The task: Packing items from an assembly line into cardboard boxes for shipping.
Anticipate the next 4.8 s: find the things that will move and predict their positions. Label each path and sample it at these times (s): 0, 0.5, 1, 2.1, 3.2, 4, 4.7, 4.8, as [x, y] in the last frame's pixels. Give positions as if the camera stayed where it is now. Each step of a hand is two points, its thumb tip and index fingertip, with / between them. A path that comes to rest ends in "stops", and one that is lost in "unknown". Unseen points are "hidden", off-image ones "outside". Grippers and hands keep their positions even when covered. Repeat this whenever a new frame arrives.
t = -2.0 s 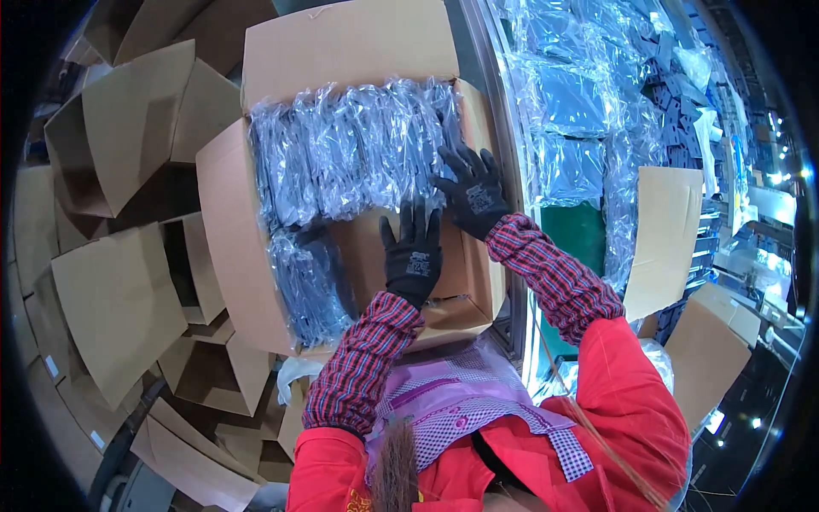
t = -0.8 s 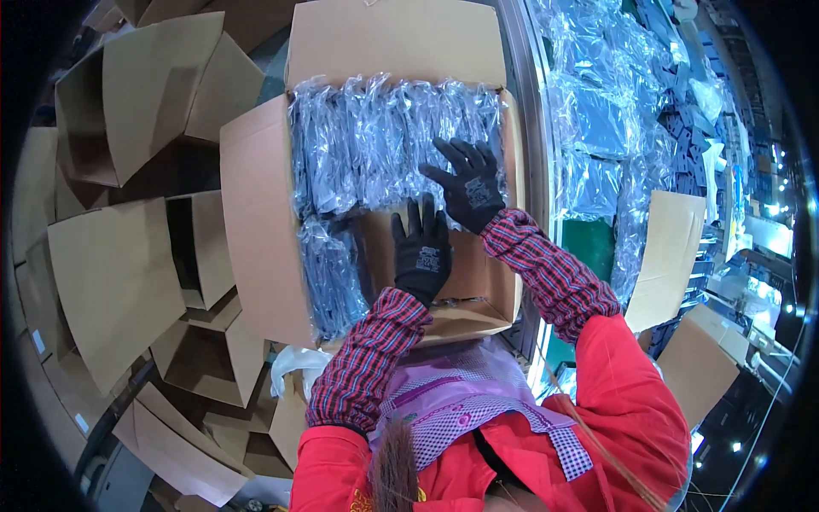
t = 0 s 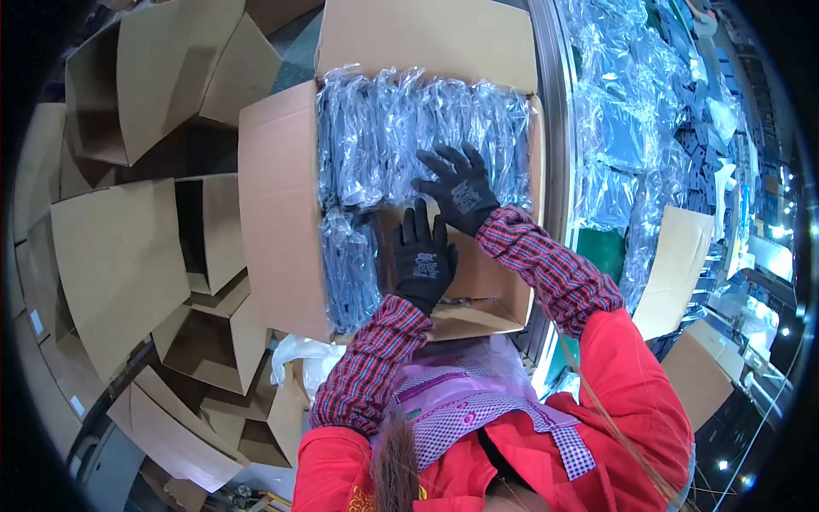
left hand: [450, 249]/[435, 217] [464, 245]/[441, 210] [454, 240]/[426, 208] [444, 231]/[415, 201] [445, 230]/[405, 195] [446, 236]/[408, 197] [434, 220]/[403, 193] [435, 222]/[404, 193]
right hand: [441, 193]/[423, 182] [432, 192]/[412, 182] [435, 194]/[411, 181] [434, 192]/[413, 182] [417, 192]/[398, 179] [399, 189]/[382, 179] [412, 189]/[394, 178] [413, 189]/[394, 177]

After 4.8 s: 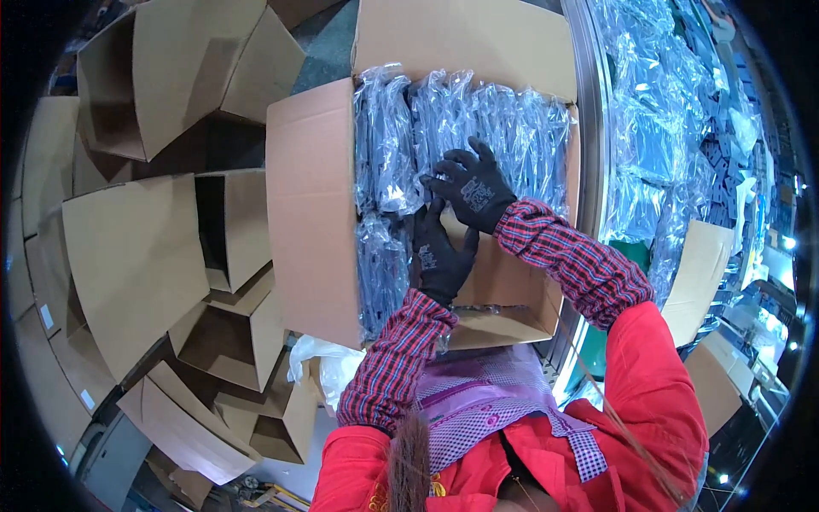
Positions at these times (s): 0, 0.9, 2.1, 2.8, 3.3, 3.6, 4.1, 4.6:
left hand: [473, 229]/[442, 199] [453, 232]/[416, 211] [453, 230]/[411, 204] [455, 230]/[415, 202] [455, 234]/[430, 205] [470, 241]/[449, 209] [492, 245]/[476, 213] [506, 249]/[493, 216]
right hand: [450, 194]/[432, 181] [437, 192]/[416, 183] [418, 196]/[403, 187] [404, 193]/[379, 178] [504, 234]/[496, 212] [551, 233]/[549, 212] stops

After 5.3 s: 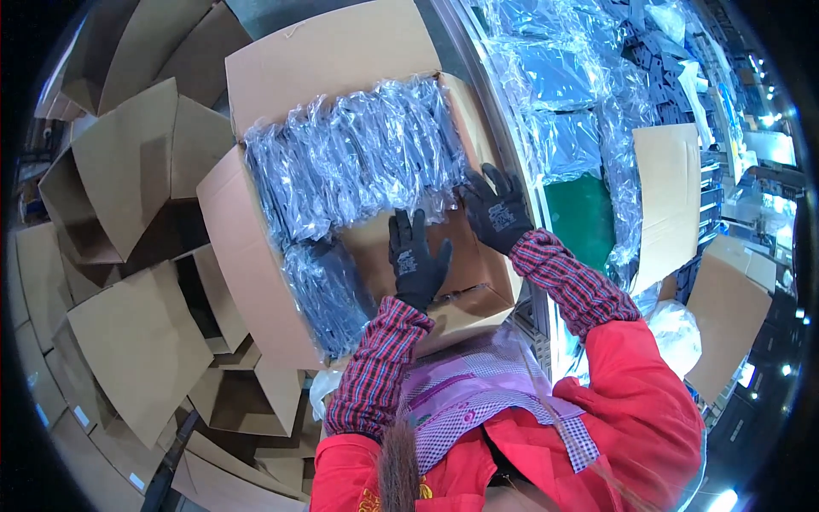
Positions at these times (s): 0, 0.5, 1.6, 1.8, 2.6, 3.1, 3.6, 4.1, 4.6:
left hand: [445, 244]/[420, 215] [459, 236]/[440, 209] [472, 243]/[457, 214] [464, 240]/[449, 209] [448, 313]/[438, 301] [445, 308]/[433, 298] [455, 215]/[419, 190] [442, 223]/[414, 201] [420, 211]/[392, 200]
right hand: [470, 211]/[464, 194] [468, 217]/[457, 197] [462, 191]/[451, 174] [461, 189]/[446, 171] [453, 172]/[439, 150] [435, 173]/[418, 160] [433, 179]/[417, 165] [410, 187]/[388, 177] [415, 191]/[392, 179]

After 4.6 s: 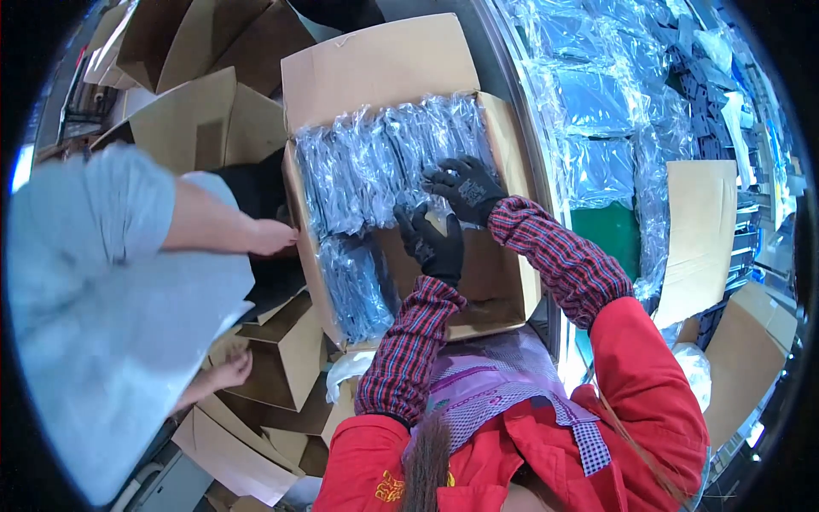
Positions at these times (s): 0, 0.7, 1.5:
left hand: [451, 220]/[426, 206] [471, 229]/[442, 211] [477, 232]/[448, 206]
right hand: [449, 200]/[428, 187] [406, 205]/[391, 198] [411, 201]/[394, 197]

